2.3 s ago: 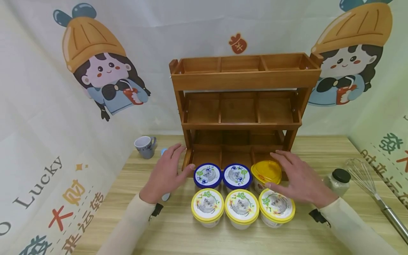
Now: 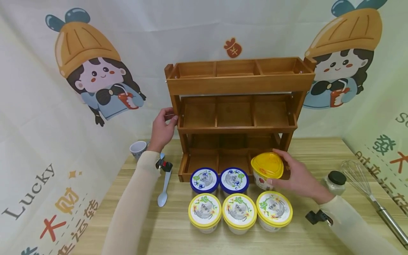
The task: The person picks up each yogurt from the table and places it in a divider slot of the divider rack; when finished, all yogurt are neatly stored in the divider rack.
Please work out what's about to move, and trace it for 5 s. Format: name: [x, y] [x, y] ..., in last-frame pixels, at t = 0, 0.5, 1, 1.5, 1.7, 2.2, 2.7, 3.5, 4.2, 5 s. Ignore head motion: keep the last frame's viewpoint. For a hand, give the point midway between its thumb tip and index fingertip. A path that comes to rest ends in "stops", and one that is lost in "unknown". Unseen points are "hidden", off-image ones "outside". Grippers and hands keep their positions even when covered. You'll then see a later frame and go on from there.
yogurt cup with triangular yellow lid: [266, 169] [265, 155] [264, 155] [263, 158] stops
round yogurt cup with yellow-rimmed lid: [274, 211] [274, 211] [274, 211] [274, 211] [274, 211] [274, 211] [274, 211] [274, 211] [276, 199] [264, 168]
right hand: [260, 162] [260, 150] [260, 151] [260, 153] [262, 152] [269, 157] [265, 179] [262, 200] [265, 190] [255, 162]

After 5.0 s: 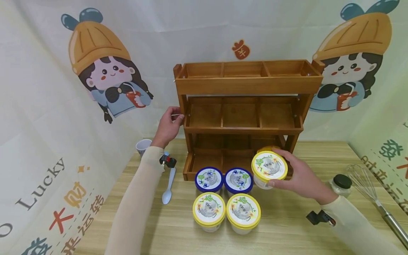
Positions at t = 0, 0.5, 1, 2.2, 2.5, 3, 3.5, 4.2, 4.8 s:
round yogurt cup with yellow-rimmed lid: [269, 169] [256, 158] [246, 151] [234, 158] stops
right hand: [260, 163] [249, 152] [239, 146] [230, 153] [230, 152] [232, 158] [238, 165] [236, 176] [234, 177]

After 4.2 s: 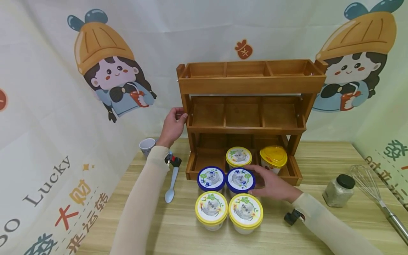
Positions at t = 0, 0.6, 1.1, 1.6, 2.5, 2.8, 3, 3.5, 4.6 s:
round yogurt cup with blue-rimmed lid: [240, 181] [240, 183] [243, 173] [236, 160] [210, 148] [205, 150] [202, 151] [202, 155] [204, 156]
right hand: [238, 176] [236, 176] [239, 166] [232, 155] [208, 144] [203, 146] [201, 147] [201, 151] [208, 148]

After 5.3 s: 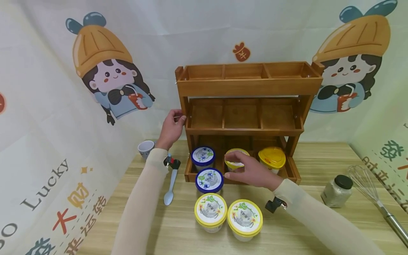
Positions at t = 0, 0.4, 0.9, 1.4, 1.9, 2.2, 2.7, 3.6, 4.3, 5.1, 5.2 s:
round yogurt cup with yellow-rimmed lid: [245, 220] [245, 220] [245, 220] [245, 219] [246, 211] [252, 199] [260, 179] [278, 131] [284, 111] [282, 114] [282, 114]
right hand: [219, 163] [228, 179] [237, 199] [239, 208] [241, 201] [247, 189] [254, 172] [270, 130] [277, 111] [274, 116] [274, 116]

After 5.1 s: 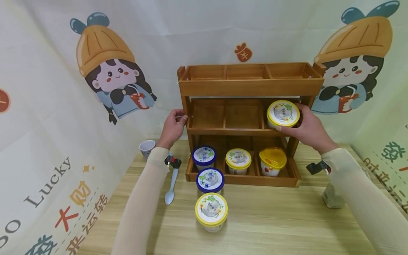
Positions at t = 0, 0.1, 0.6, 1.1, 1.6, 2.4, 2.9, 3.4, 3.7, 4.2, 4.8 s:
round yogurt cup with yellow-rimmed lid: [212, 212] [212, 212] [212, 212] [212, 212] [212, 212] [212, 212] [212, 212] [211, 212] [211, 213] [216, 209] [224, 188]
right hand: [275, 116] [275, 117] [284, 120] [285, 132] [271, 146] [234, 172] [217, 191] [209, 202] [209, 203] [212, 199] [222, 180]

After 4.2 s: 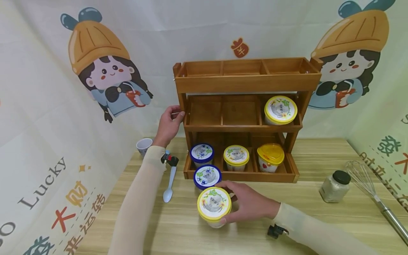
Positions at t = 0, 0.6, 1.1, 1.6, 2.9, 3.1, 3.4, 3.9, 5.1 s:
round yogurt cup with yellow-rimmed lid: [214, 206] [222, 185] [234, 158] [238, 129] [238, 111] stops
right hand: [211, 197] [220, 178] [231, 153] [236, 127] [235, 112] [236, 113] [238, 115] [243, 128] [208, 171]

